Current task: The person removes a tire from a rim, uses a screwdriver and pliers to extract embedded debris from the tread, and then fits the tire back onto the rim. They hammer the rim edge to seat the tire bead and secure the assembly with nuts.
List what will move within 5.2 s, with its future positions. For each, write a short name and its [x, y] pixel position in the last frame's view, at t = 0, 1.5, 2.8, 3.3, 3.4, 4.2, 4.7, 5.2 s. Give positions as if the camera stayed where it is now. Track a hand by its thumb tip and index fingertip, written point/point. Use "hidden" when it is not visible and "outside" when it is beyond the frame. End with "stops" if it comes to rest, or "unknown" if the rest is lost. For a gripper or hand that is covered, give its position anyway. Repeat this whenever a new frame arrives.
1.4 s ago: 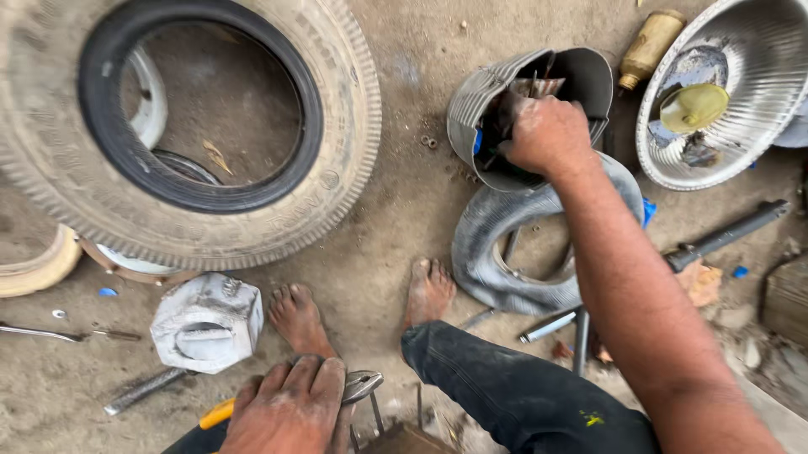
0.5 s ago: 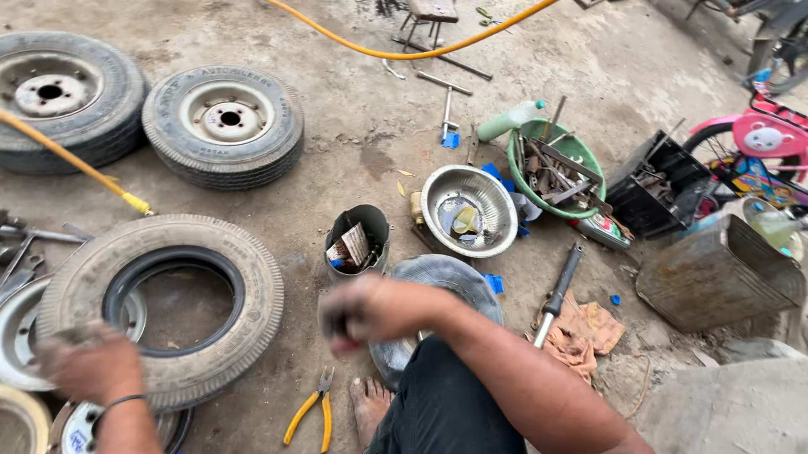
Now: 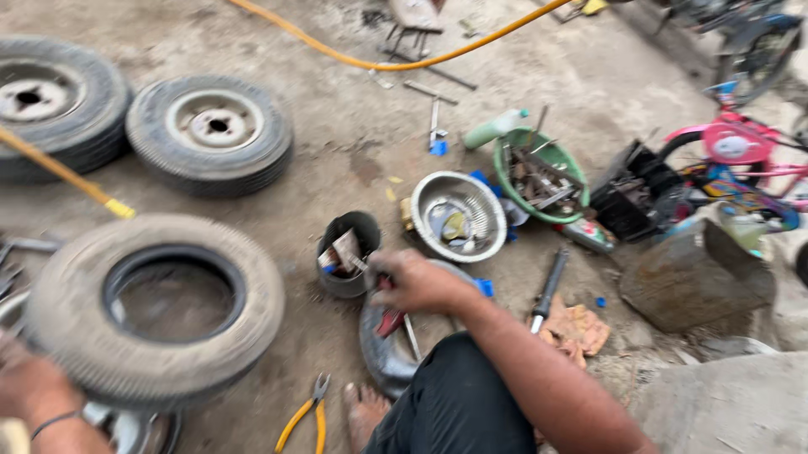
loose rubber tire: [154, 309] [234, 311] [241, 346] [241, 344] [241, 340] [235, 352] [217, 350] [230, 357]
yellow-handled pliers: [308, 414] [308, 414] [308, 414] [308, 414] [308, 414] [308, 414] [309, 375] [310, 350]
red T-handle screwdriver tool: [385, 313] [344, 328] [303, 377] [283, 395] [268, 376] [348, 316] hidden hidden
left hand: [36, 326]/[26, 332] [171, 318]/[221, 295] [190, 313]/[192, 299] [188, 303]/[186, 294] [189, 302]/[188, 295] [169, 298]/[193, 284] [187, 296]/[213, 284] [223, 285]/[205, 284]
right hand: [374, 304]/[374, 286] [326, 326]/[326, 305] [284, 379]/[279, 361] [254, 405]/[264, 365] [242, 424]/[263, 361] [330, 325]/[331, 315] [281, 369]/[280, 340] [303, 327]/[317, 319]

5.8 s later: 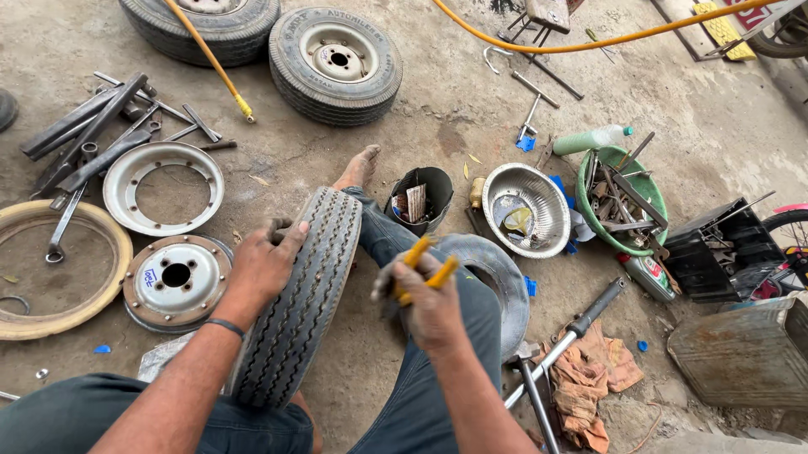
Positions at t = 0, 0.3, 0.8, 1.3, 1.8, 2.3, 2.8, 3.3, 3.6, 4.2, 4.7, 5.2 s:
loose rubber tire: [297, 299] [314, 295] [321, 292] [329, 291] [332, 286] [329, 286] [325, 281] [312, 275] [257, 277] [281, 290] [294, 274] [296, 275]
yellow-handled pliers: [417, 274] [388, 260] [384, 273] [389, 272] [390, 265] [376, 267] [371, 267] [394, 259] [287, 383] stops
red T-handle screwdriver tool: hidden hidden hidden hidden hidden hidden hidden hidden [327, 259] [353, 256] [343, 287] [322, 290]
left hand: [304, 232]/[289, 231] [334, 239]/[289, 222] [342, 231]/[302, 217] [348, 230]/[311, 218] [349, 231]/[309, 218] [359, 228]/[313, 216] [362, 228]/[314, 218] [332, 208]/[297, 201] [247, 209]/[249, 202] [273, 204]/[261, 215] [281, 198]/[246, 205] [267, 192]/[258, 204]
right hand: [399, 266]/[396, 267] [454, 231]/[416, 263] [403, 274]/[390, 250] [379, 285]/[372, 250] [395, 268]/[387, 263] [390, 280]/[388, 239] [394, 258]/[390, 259] [419, 253]/[413, 248] [331, 295]/[336, 287] [344, 255]/[345, 238] [331, 292]/[322, 269] [304, 292]/[309, 265]

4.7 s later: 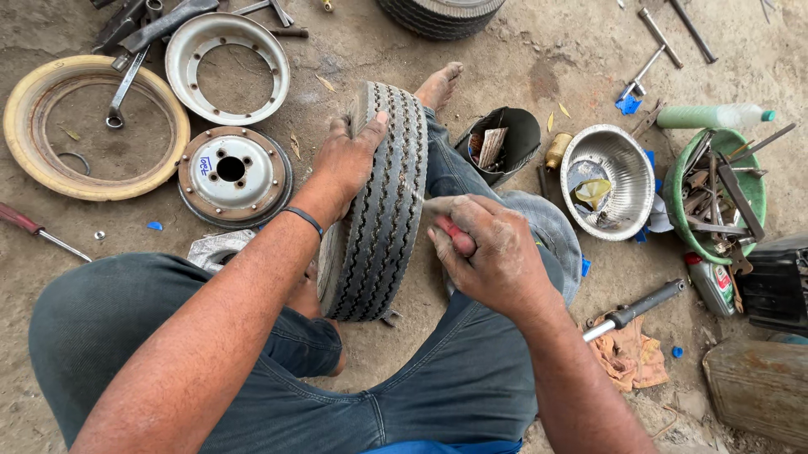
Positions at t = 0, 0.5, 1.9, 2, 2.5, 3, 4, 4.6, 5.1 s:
loose rubber tire: [375, 202] [376, 203] [397, 191] [398, 193] [391, 208] [388, 210] [389, 208] [342, 215] [349, 208]
yellow-handled pliers: [389, 317] [389, 317] [389, 317] [389, 317] [389, 317] [389, 317] [389, 317] [389, 317] [369, 314]
red T-handle screwdriver tool: [452, 232] [418, 228] [417, 236] [421, 238] [476, 217] [463, 245] [457, 215] [409, 232] [385, 250]
left hand: [384, 116]/[339, 116] [370, 105]/[350, 117] [410, 139]/[342, 138] [411, 140]/[342, 137] [385, 133]/[341, 128] [384, 131]/[359, 122] [376, 129]/[359, 120] [345, 121]/[339, 131] [343, 122]/[332, 129]
right hand: [432, 234]/[430, 207] [395, 225]/[410, 198] [401, 250]/[437, 200] [414, 248]/[442, 199] [450, 227]/[448, 192] [439, 247]/[442, 219] [445, 219]/[435, 199] [403, 239]/[414, 229] [353, 308]/[360, 291]

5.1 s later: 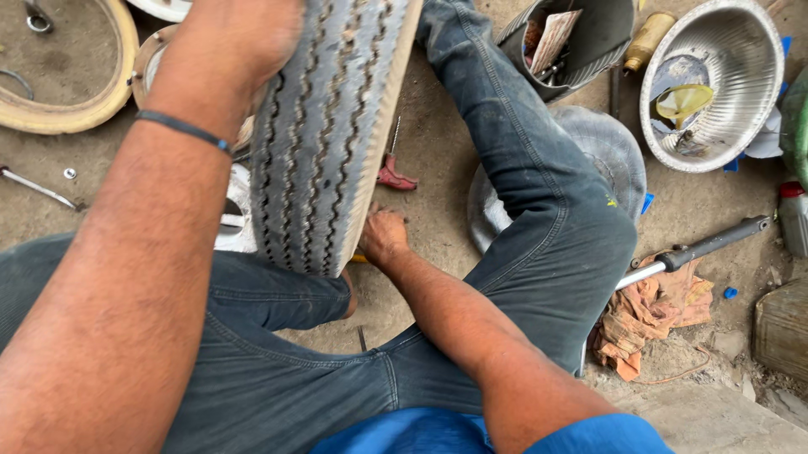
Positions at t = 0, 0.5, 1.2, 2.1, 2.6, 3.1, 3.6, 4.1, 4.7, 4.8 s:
loose rubber tire: [331, 126] [306, 120] [415, 153] [421, 151] [419, 153] [424, 152] [419, 150] [411, 132] [418, 169] [414, 166]
yellow-handled pliers: [362, 257] [406, 229] [764, 328] [653, 235] [634, 231] [644, 228] [671, 219] outside outside outside
left hand: outside/[297, 4] outside [458, 102]/[392, 67] [433, 75]/[466, 104] [438, 83]/[464, 134] [444, 80]/[469, 128] [455, 97]/[452, 138] [415, 56]/[440, 83] [444, 164]/[379, 85] [422, 150]/[375, 79]
right hand: [358, 231]/[366, 211] [427, 183]/[424, 170] outside/[724, 274] [666, 249]/[710, 197] [643, 251]/[737, 221] [767, 262]/[720, 187] outside/[794, 193] outside outside outside

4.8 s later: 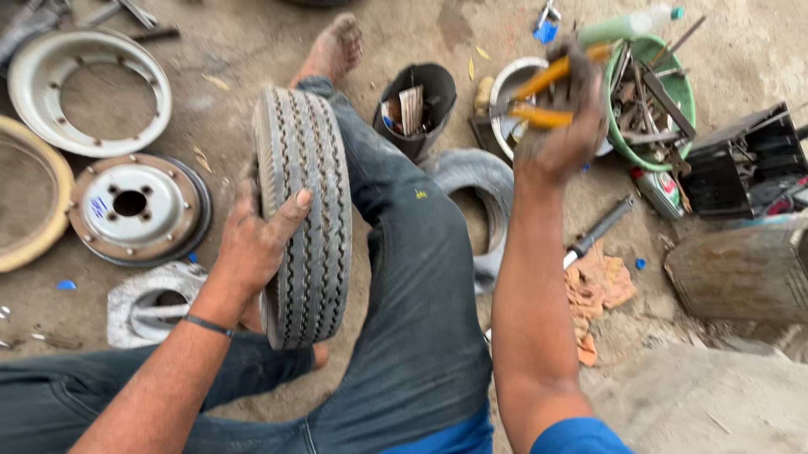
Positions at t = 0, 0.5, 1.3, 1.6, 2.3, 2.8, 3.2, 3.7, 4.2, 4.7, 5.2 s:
loose rubber tire: [303, 217] [268, 208] [163, 202] [167, 194] [187, 186] [183, 185] [195, 192] [167, 176] [212, 176] [219, 175] [217, 154]
yellow-handled pliers: [540, 93] [471, 194] [411, 280] stops
left hand: [300, 202]/[253, 159] [245, 164]/[227, 150] [112, 113]/[62, 95] [114, 114]/[63, 102] unknown
right hand: [611, 77]/[580, 41] [452, 167]/[442, 168] [223, 141]/[194, 126] [143, 279]/[122, 240] [175, 307]/[145, 281] [198, 295]/[181, 267] [166, 221]/[154, 202] [165, 208]/[141, 190] [195, 247]/[182, 221] [203, 263]/[184, 225] [242, 269]/[212, 240]

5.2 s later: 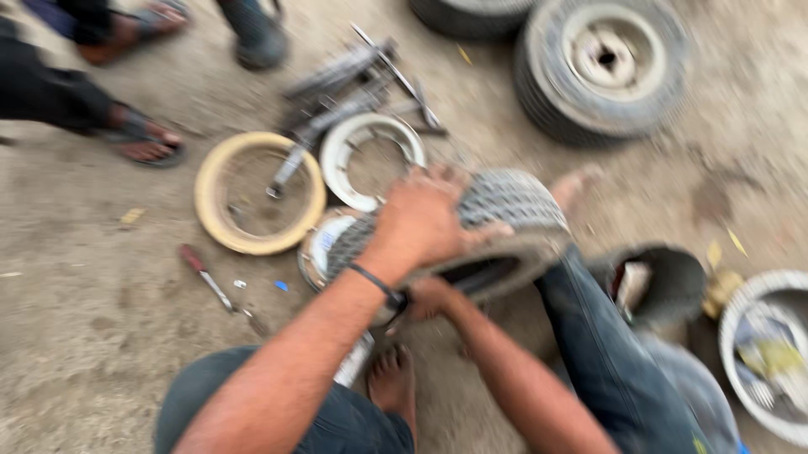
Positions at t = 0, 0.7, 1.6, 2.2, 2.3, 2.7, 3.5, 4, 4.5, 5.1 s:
loose rubber tire: [454, 240] [467, 247] [442, 235] [436, 265] [446, 276] [420, 288] [511, 270] [614, 201] [506, 228] [539, 189]
left hand: [510, 232]/[463, 159] [521, 237]/[484, 171] [474, 218]/[473, 174] [500, 248]/[485, 180] [509, 254]/[493, 188] [490, 264]/[460, 208] [394, 165]/[410, 158] [391, 76]/[447, 56] [380, 128]/[408, 147] [335, 82]/[385, 68]
right hand: [400, 327]/[391, 288] [385, 296]/[390, 268] [374, 273]/[382, 234] [371, 293]/[380, 259] [365, 302]/[377, 266] [520, 249]/[521, 251] [690, 308]/[663, 267] [806, 361]/[761, 275] [684, 288]/[638, 262] [768, 330]/[732, 251]

